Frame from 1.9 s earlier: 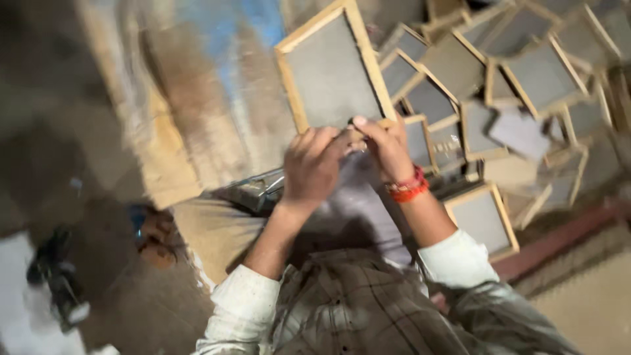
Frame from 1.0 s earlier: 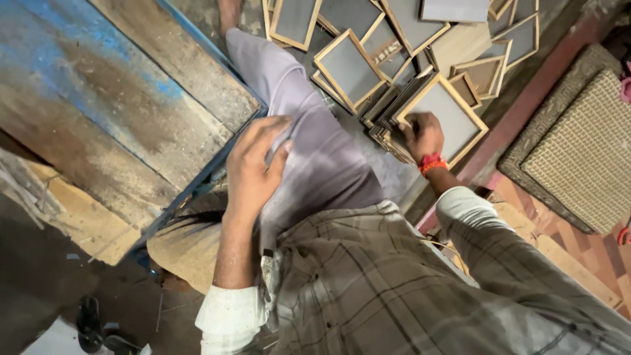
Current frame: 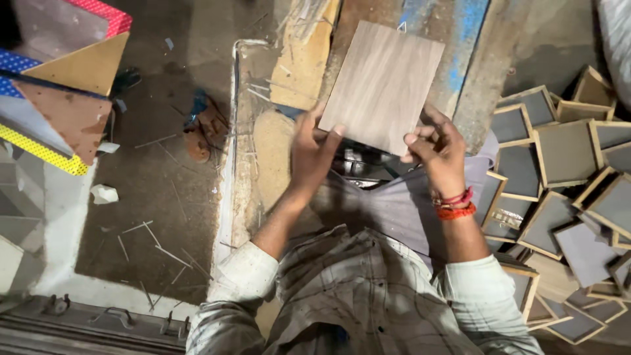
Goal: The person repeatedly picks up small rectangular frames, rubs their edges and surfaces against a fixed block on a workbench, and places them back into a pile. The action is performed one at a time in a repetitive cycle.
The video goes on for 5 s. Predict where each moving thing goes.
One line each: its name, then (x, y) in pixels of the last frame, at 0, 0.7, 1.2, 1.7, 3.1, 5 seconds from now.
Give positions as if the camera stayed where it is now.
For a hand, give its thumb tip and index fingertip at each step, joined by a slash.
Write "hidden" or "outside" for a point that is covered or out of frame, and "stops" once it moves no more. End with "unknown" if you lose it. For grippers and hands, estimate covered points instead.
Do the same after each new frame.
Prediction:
wooden frame with grey-brown woodgrain back: (381, 88) (365, 54) (372, 19) outside (386, 54) outside
left hand: (342, 128)/(328, 104) (356, 124)/(371, 105) (372, 66)/(382, 56) (424, 28)/(420, 20) (374, 107)/(385, 87) (431, 38)/outside
right hand: (410, 137)/(427, 106) (397, 104)/(405, 75) (410, 52)/(416, 20) outside (432, 89)/(451, 53) outside

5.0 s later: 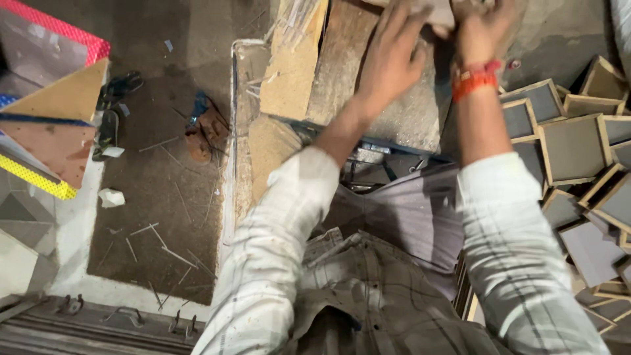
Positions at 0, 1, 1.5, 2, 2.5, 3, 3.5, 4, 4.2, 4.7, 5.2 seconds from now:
wooden frame with grey-brown woodgrain back: (429, 8) (554, 150) hidden hidden hidden hidden hidden hidden hidden hidden hidden
wooden frame with blue back: hidden (532, 301) (513, 307) (575, 219) (396, 98) (342, 81) (352, 53) (365, 12) outside outside (440, 86)
left hand: (426, 44)/(430, 5) (444, 152)/(476, 125) (450, 188)/(473, 172) (487, 197)/(534, 197) (343, 122)/(342, 96) (349, 143)/(354, 124) (348, 119)/(362, 101) (365, 65)/(375, 52) (375, 40)/(383, 26) (419, 67)/(413, 52) (363, 111)/(359, 95)
right hand: outside (588, 180)/(579, 177) (478, 267)/(497, 282) (492, 234)/(508, 224) (422, 145)/(445, 112) (381, 125)/(397, 90) (385, 101)/(402, 66) (397, 51)/(410, 17) (404, 22)/outside (433, 35)/(469, 1) (481, 108)/(530, 79)

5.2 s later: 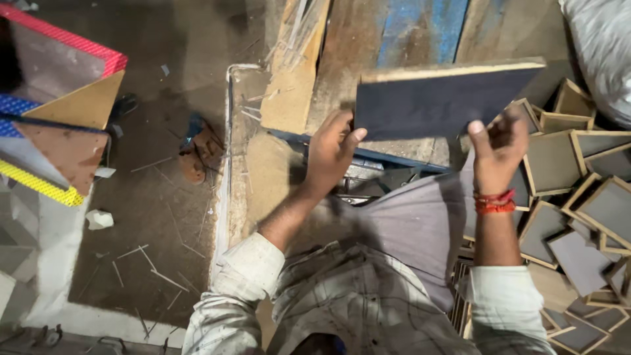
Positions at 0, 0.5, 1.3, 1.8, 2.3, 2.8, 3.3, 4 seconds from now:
wooden frame with blue back: (439, 101) (375, 90) (376, 59) (383, 34) (408, 34) (513, 101) (546, 181) hidden
wooden frame with pale woodgrain back: (507, 304) (507, 304) (507, 304) (507, 304) (507, 304) (507, 304) (507, 304) (520, 320)
left hand: (362, 128)/(358, 112) (357, 134)/(365, 120) (350, 93)/(363, 82) (375, 49)/(380, 42) (392, 78)/(402, 58) (430, 132)/(445, 129) (467, 195)/(490, 168) (451, 223)/(473, 208)
right hand: (471, 124)/(514, 97) (418, 121)/(431, 92) (418, 82)/(430, 57) (424, 38)/(439, 17) (452, 53)/(471, 32) (525, 147)/(516, 130) (574, 204)/(567, 198) (463, 286)/(483, 287)

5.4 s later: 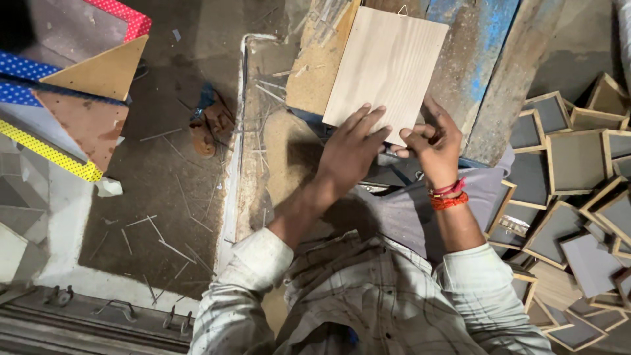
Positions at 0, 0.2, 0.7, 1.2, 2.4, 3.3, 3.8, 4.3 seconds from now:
wooden frame with pale woodgrain back: (385, 75) (389, 63) (406, 29) outside (405, 68) (420, 20) outside (543, 78)
left hand: (376, 149)/(388, 129) (368, 135)/(390, 117) (389, 82)/(412, 62) (453, 32)/(462, 18) (384, 113)/(395, 97) (402, 50)/(417, 36) (456, 69)/(464, 48) (495, 127)/(505, 126)
right hand: (405, 132)/(423, 95) (408, 124)/(426, 87) (425, 70)/(441, 32) unknown

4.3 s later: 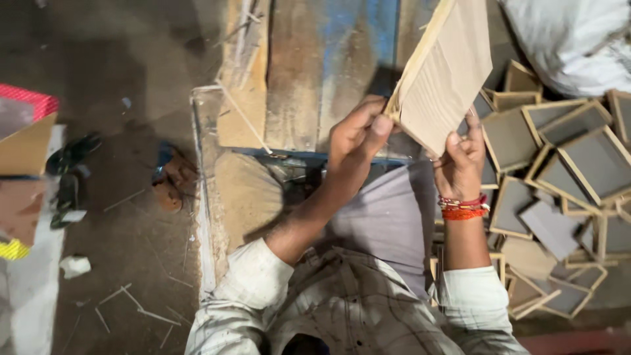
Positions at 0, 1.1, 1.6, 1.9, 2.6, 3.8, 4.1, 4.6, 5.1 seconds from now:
wooden frame with pale woodgrain back: (444, 71) (588, 157) stops
wooden frame with pale striped woodgrain back: hidden (524, 295) (515, 291) (565, 201) (294, 118) (249, 80) (260, 61) (282, 34) outside
left hand: (386, 120)/(401, 117) (426, 210)/(454, 182) (415, 227)/(437, 211) (434, 194)/(476, 195) (302, 154)/(287, 130) (308, 156)/(314, 135) (317, 126)/(320, 113) (339, 76)/(330, 59) (359, 70)/(351, 56)
right hand: (452, 136)/(465, 105) (545, 202)/(536, 197) (446, 272)/(462, 271) (463, 233)/(473, 217) (350, 147)/(365, 110) (335, 126)/(348, 85) (335, 100)/(346, 59) (334, 46)/(343, 6) (369, 29)/(392, 3)

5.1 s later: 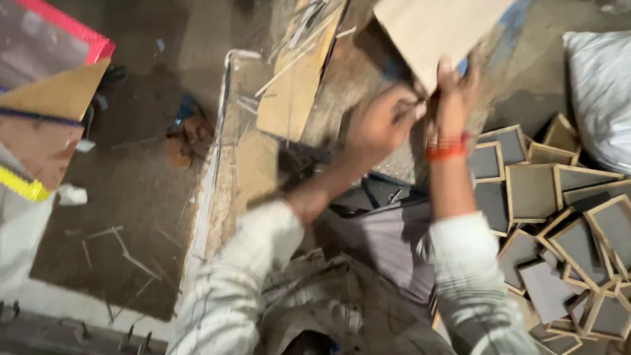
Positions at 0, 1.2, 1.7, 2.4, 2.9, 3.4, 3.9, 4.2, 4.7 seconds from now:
wooden frame with pale striped woodgrain back: (439, 28) (353, 109) (369, 83) (397, 42) (484, 80) (602, 258) hidden hidden hidden
wooden frame with light grey inner panel: hidden hidden hidden hidden hidden hidden outside (477, 342) (559, 255)
left hand: (422, 98)/(418, 82) (348, 140)/(362, 121) (353, 115)/(371, 95) (397, 45)/(398, 33) (403, 116)/(409, 102) (445, 241)/(464, 231) (445, 245)/(478, 224) (433, 250)/(460, 237) (461, 232)/(501, 240)
right hand: (443, 57)/(473, 34) (409, 130)/(431, 98) (414, 104)/(436, 71) (435, 33)/(463, 12) (487, 108)/(514, 83) (532, 239)/(504, 212) (536, 260)/(536, 258) (425, 307)/(447, 315) (482, 276)/(495, 263)

